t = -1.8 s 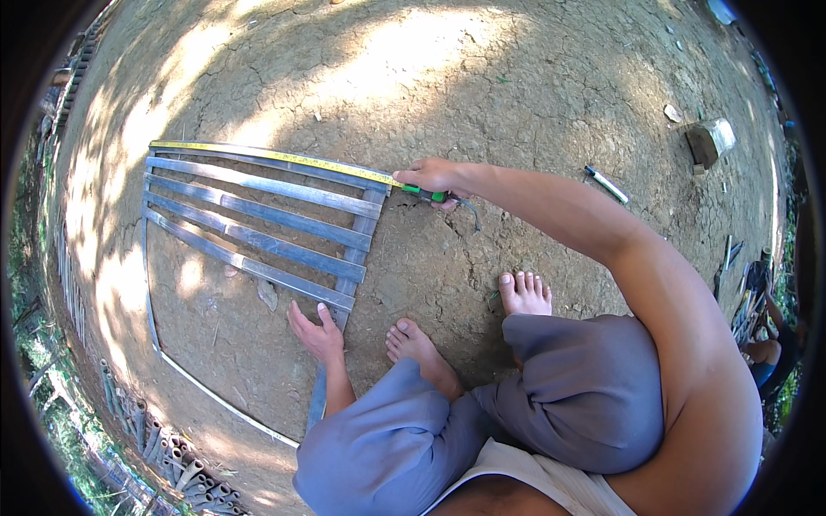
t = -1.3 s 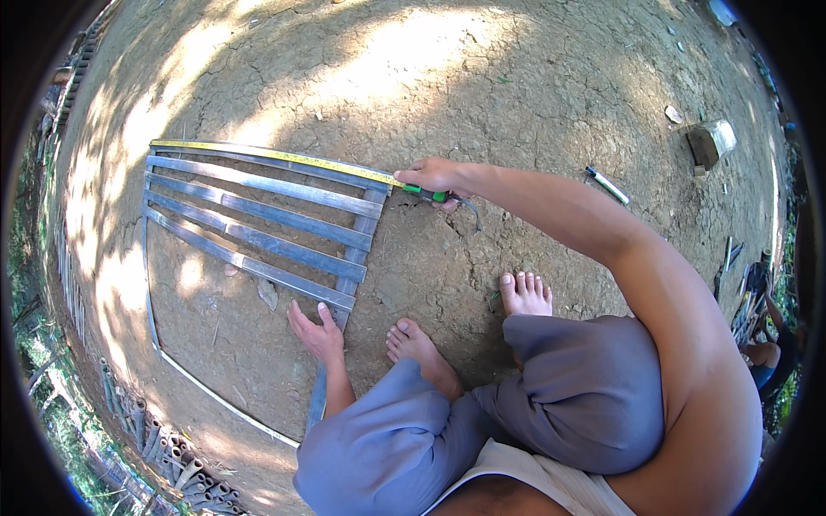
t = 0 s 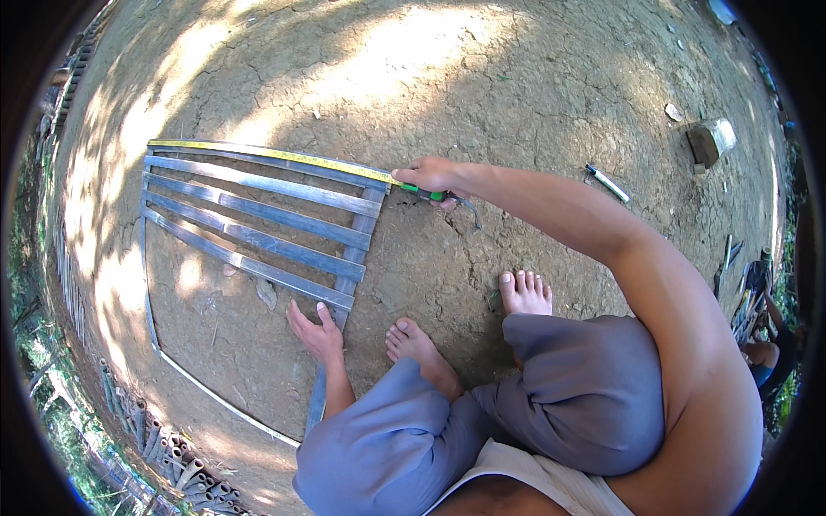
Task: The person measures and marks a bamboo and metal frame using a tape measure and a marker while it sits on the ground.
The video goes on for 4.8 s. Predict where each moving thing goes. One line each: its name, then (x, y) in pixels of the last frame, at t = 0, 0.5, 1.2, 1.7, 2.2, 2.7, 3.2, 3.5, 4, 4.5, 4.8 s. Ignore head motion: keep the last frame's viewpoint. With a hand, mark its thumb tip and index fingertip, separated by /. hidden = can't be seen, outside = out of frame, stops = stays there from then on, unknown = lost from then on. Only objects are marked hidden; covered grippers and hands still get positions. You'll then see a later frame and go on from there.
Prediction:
slatted bamboo frame: (240, 264) (240, 264) (240, 264) (240, 264) (240, 264) (240, 264) (240, 261) (244, 236) (273, 164) (285, 146) (271, 145)
green and black tape measure: (430, 193) (430, 194) (433, 187) (421, 170) (390, 136) (434, 140) (490, 128) (505, 139) (499, 147) (507, 145) (493, 150)
right hand: (393, 174)/(410, 186) (392, 174)/(409, 186) (402, 168)/(416, 183) (390, 155)/(400, 134) (371, 114)/(382, 87) (413, 123)/(419, 101) (478, 107)/(482, 87) (494, 120)/(497, 97) (489, 132)/(494, 110) (499, 138)/(506, 120) (484, 146)/(491, 125)

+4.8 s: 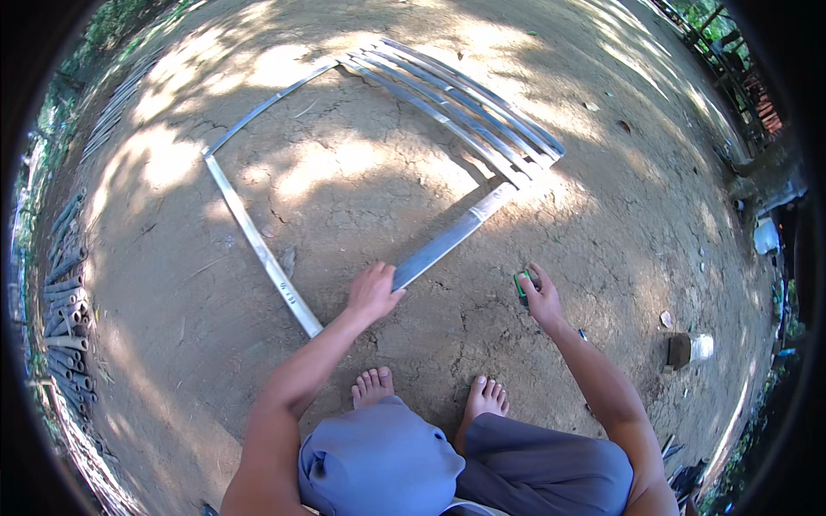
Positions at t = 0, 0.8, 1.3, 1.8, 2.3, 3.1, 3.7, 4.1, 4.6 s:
slatted bamboo frame: (372, 174) (395, 173) (395, 196) stops
green and black tape measure: (524, 285) (515, 304) (481, 347) (549, 366) (506, 345) (465, 348) (481, 357) (479, 358) (472, 355)
left hand: (402, 291)/(391, 273) (462, 337)/(452, 323) (465, 346)/(464, 346) (206, 224)/(212, 231) (300, 269)/(311, 277) (359, 277)/(361, 286) (356, 276)/(356, 284) (353, 275)/(352, 281) (350, 263)/(346, 268)
right hand: (522, 278)/(532, 267) (512, 300)/(510, 288) (477, 361)/(475, 323) (553, 367)/(547, 355) (496, 336)/(489, 333) (444, 333)/(441, 334) (472, 351)/(478, 346) (469, 350)/(474, 348) (461, 345)/(465, 343)

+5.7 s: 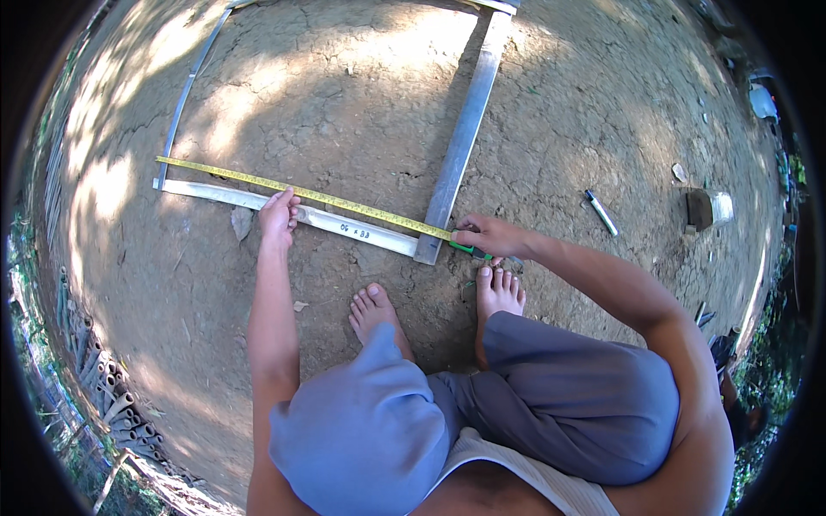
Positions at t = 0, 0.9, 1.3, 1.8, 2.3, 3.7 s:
green and black tape measure: (470, 246) (476, 249) (478, 246) (473, 247) (468, 242) (568, 268)
left hand: (290, 188)/(292, 193) (301, 186)/(304, 192) (303, 185)/(306, 191) (302, 186)/(304, 191) (297, 186)/(301, 192) (280, 212)/(281, 212)
right hand: (454, 237)/(461, 236) (461, 238)/(467, 232) (462, 234)/(469, 228) (458, 236)/(466, 230) (456, 235)/(464, 230) (561, 283)/(565, 251)

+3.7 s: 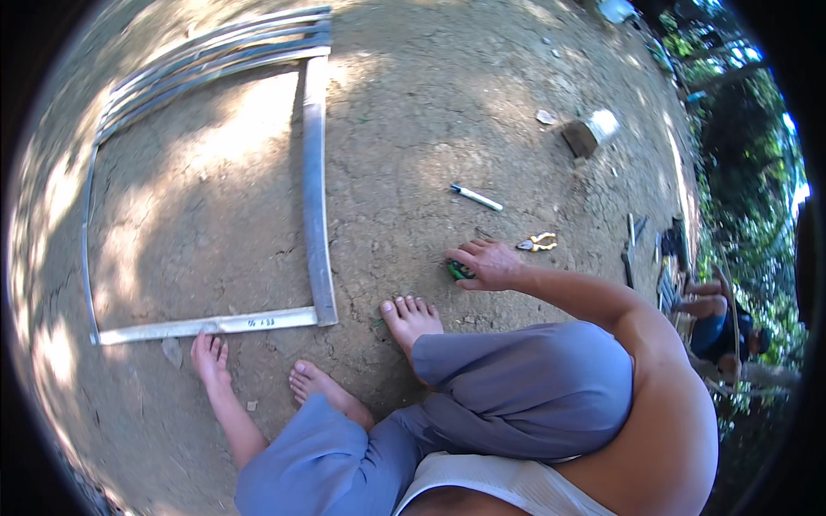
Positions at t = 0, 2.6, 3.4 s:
slatted bamboo frame: (206, 187) (423, 122) (339, 144)
yellow-handled pliers: (538, 243) (536, 275) (536, 271)
left hand: (199, 332)/(201, 330) (277, 195)/(289, 186) (330, 261)/(330, 223)
right hand: (462, 284)/(452, 253) (528, 278)/(516, 279) (531, 269)/(522, 266)

